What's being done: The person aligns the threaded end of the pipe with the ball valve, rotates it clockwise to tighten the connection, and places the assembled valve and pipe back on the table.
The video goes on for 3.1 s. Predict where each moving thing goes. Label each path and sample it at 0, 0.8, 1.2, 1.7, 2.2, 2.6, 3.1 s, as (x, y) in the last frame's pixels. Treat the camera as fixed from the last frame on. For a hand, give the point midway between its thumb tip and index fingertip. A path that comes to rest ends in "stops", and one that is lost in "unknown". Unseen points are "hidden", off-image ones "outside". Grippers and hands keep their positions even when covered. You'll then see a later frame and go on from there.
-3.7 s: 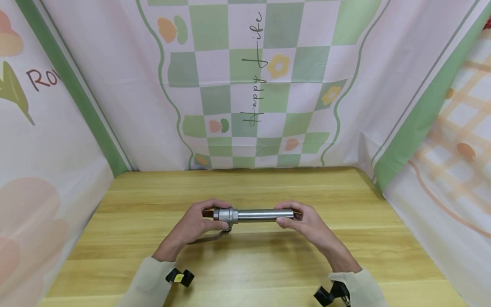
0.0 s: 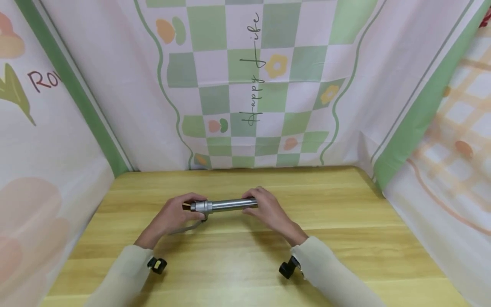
metal ball valve with lever handle: (201, 207) (185, 198) (179, 197) (174, 197) stops
silver threaded metal pipe: (235, 204) (215, 196) (208, 195) (201, 195) stops
left hand: (216, 207) (200, 198) (194, 196) (187, 196) stops
right hand: (253, 205) (235, 198) (228, 196) (221, 196) stops

